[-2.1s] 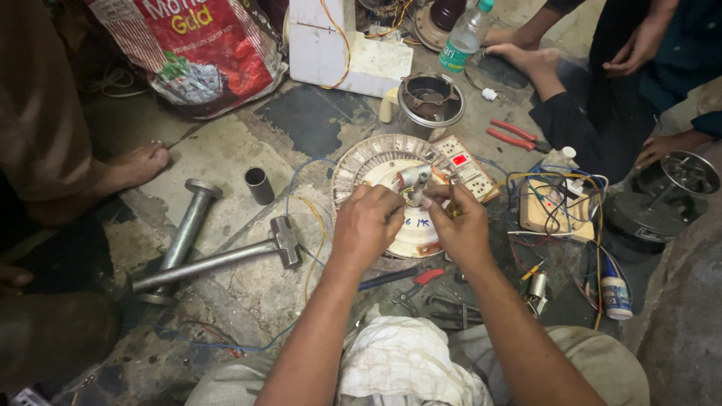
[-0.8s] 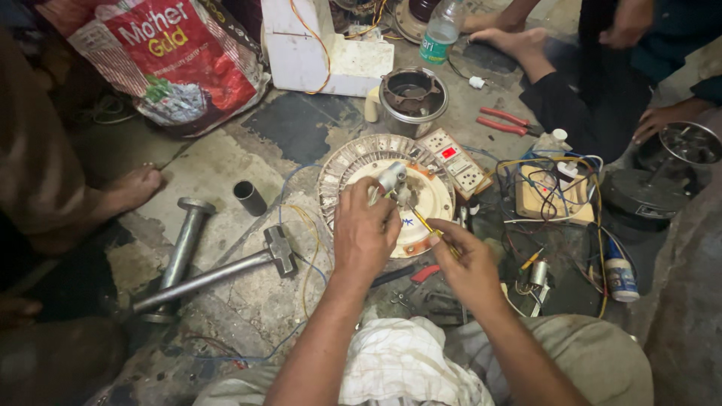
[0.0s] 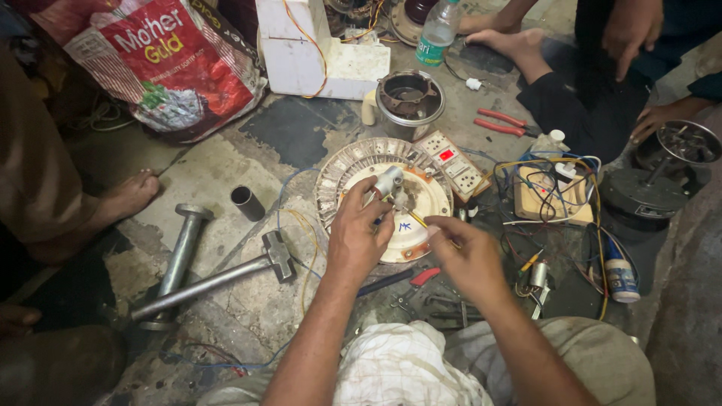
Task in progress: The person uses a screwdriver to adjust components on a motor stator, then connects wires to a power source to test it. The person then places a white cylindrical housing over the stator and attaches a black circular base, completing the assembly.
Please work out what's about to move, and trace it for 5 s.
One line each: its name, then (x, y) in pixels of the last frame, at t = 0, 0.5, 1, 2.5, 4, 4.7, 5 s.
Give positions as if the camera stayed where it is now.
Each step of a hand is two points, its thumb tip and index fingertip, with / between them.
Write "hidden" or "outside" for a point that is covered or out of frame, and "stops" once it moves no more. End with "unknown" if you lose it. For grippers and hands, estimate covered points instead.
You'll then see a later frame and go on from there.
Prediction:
yellow-handled screwdriver: (424, 224) (496, 291) (652, 309) (636, 214) outside outside outside
round cream ceiling fan motor: (385, 200) (461, 268) (633, 290) (617, 184) (717, 248) outside outside
left hand: (385, 227)/(383, 218) (470, 285)/(469, 276) (649, 308)/(647, 300) (627, 201)/(625, 184) outside outside outside
right hand: (428, 242)/(423, 230) (512, 297)/(502, 289) (678, 320)/(664, 312) (660, 217)/(641, 218) outside outside outside

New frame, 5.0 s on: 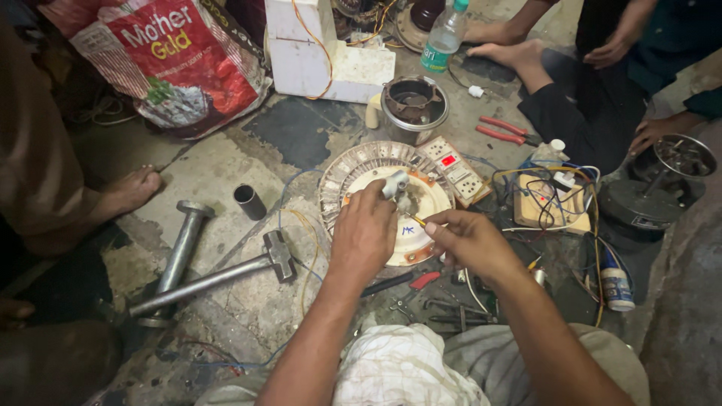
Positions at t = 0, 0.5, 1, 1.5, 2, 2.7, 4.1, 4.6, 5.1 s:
yellow-handled screwdriver: (422, 222) (367, 212) (453, 168) (475, 160) (500, 179) (525, 137) (510, 165) (524, 177) (485, 187)
round cream ceiling fan motor: (386, 203) (328, 208) (386, 167) (428, 151) (450, 168) (464, 137) (438, 167) (447, 177) (403, 186)
left hand: (397, 215)/(394, 206) (330, 215)/(334, 199) (392, 177)/(396, 165) (436, 154)/(436, 147) (457, 172)/(458, 151) (483, 138)/(481, 119) (456, 171)/(460, 156) (468, 180)/(473, 165) (421, 201)/(418, 187)
right hand: (431, 230)/(428, 231) (339, 217)/(346, 203) (424, 172)/(426, 162) (455, 160)/(456, 140) (467, 185)/(472, 160) (493, 131)/(493, 126) (483, 175)/(482, 161) (490, 179)/(487, 172) (446, 191)/(448, 184)

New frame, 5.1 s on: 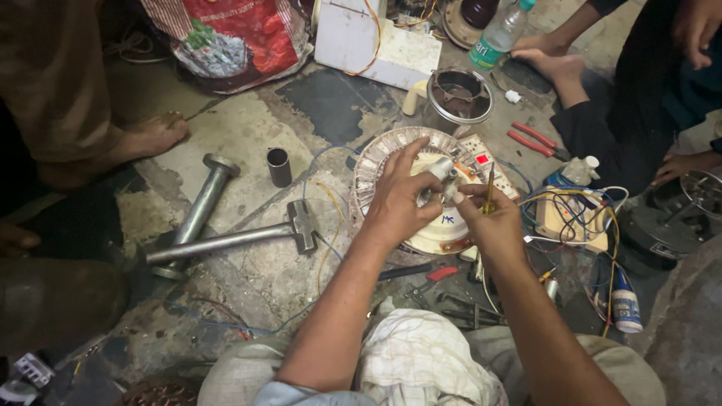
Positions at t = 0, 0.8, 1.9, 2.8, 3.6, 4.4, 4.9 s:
yellow-handled screwdriver: (489, 200) (486, 209) (503, 223) (474, 228) (469, 223) (452, 260) (428, 282)
round cream ceiling fan motor: (421, 189) (424, 192) (451, 206) (430, 208) (425, 206) (406, 219) (380, 231)
left hand: (435, 204)/(434, 192) (434, 198)/(440, 186) (453, 209)/(467, 207) (440, 214)/(449, 207) (434, 215)/(438, 204) (409, 230)/(415, 219) (384, 242)/(391, 233)
right hand: (456, 199)/(458, 192) (456, 207)/(470, 190) (479, 216)/(485, 202) (456, 216)/(466, 207) (456, 223)/(454, 208) (454, 279)/(453, 259) (424, 289)/(429, 265)

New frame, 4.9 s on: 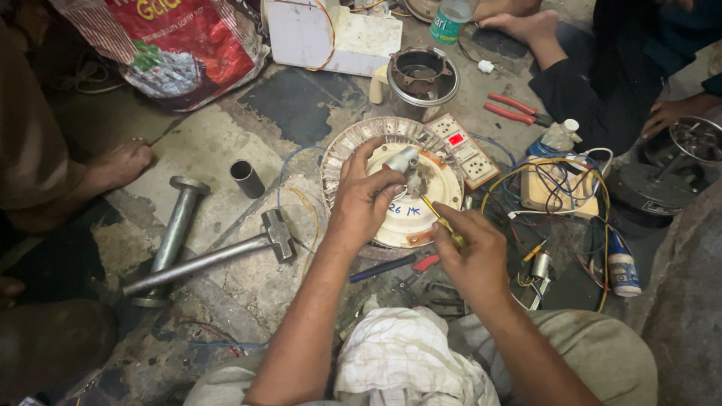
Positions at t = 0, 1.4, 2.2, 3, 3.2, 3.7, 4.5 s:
yellow-handled screwdriver: (441, 220) (420, 210) (413, 212) (401, 217) (404, 216) (400, 215) (393, 216)
round cream ceiling fan motor: (393, 182) (371, 185) (359, 189) (358, 192) (362, 190) (360, 188) (351, 191)
left hand: (398, 191)/(403, 181) (381, 193)/(382, 183) (369, 198)/(374, 187) (375, 202)/(373, 187) (378, 195)/(375, 186) (373, 196)/(372, 185) (367, 199)/(366, 188)
right hand: (438, 226)/(440, 205) (427, 218)/(429, 206) (422, 222)/(420, 217) (409, 227)/(408, 222) (410, 223)/(409, 222) (405, 219)/(404, 218) (388, 226)/(397, 221)

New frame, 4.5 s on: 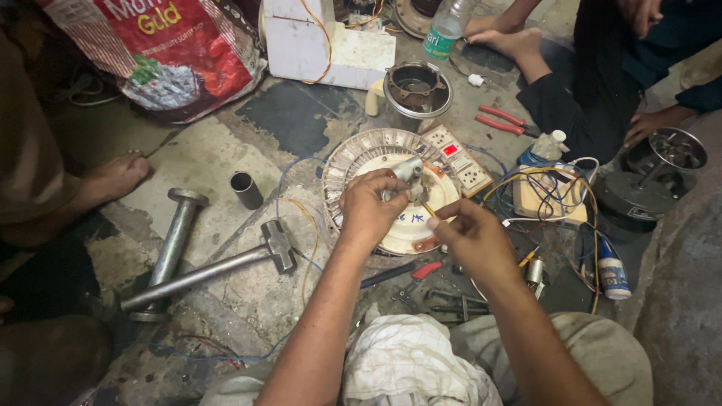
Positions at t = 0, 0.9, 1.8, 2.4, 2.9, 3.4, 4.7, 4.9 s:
yellow-handled screwdriver: (432, 212) (434, 225) (437, 232) (441, 231) (477, 235) (518, 240) hidden hidden
thin yellow wire: (316, 231) (316, 231) (316, 231) (316, 231) (316, 231) (316, 231) (316, 231) (357, 268)
left hand: (406, 197)/(405, 188) (408, 206)/(407, 197) (411, 214)/(410, 204) (413, 216)/(417, 207) (412, 224)/(410, 207) (409, 237)/(393, 204) (472, 370)/(458, 365) (364, 280)/(337, 283)
right hand: (430, 220)/(435, 217) (429, 234)/(435, 229) (433, 238)/(432, 229) (444, 244)/(441, 238) (480, 244)/(479, 241) (519, 251)/(520, 239) (434, 378)/(421, 357) (421, 366)/(410, 350)

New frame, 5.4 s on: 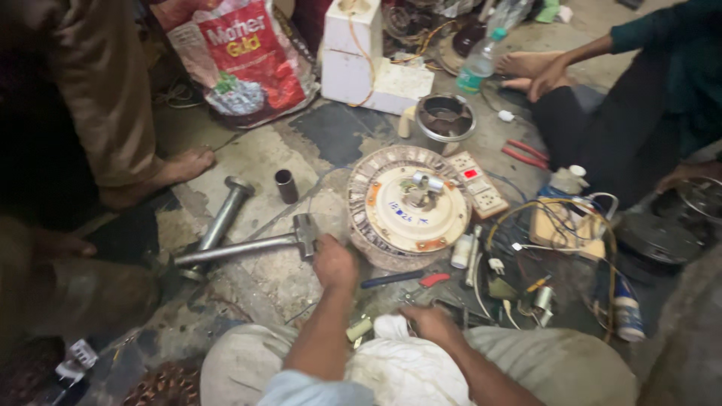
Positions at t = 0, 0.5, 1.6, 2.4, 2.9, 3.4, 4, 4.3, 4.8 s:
thin yellow wire: (380, 265) (433, 309) (404, 336) hidden hidden hidden (423, 284) (432, 297) (426, 305)
left hand: (338, 240)/(330, 237) (401, 340)/(405, 324) (311, 197)/(305, 196) outside outside outside (414, 306)/(430, 312) (412, 312)/(422, 317) (420, 316)/(424, 314)
right hand: (403, 322)/(395, 309) (450, 282)/(446, 270) (457, 291)/(448, 297) (466, 291)/(464, 285) unknown

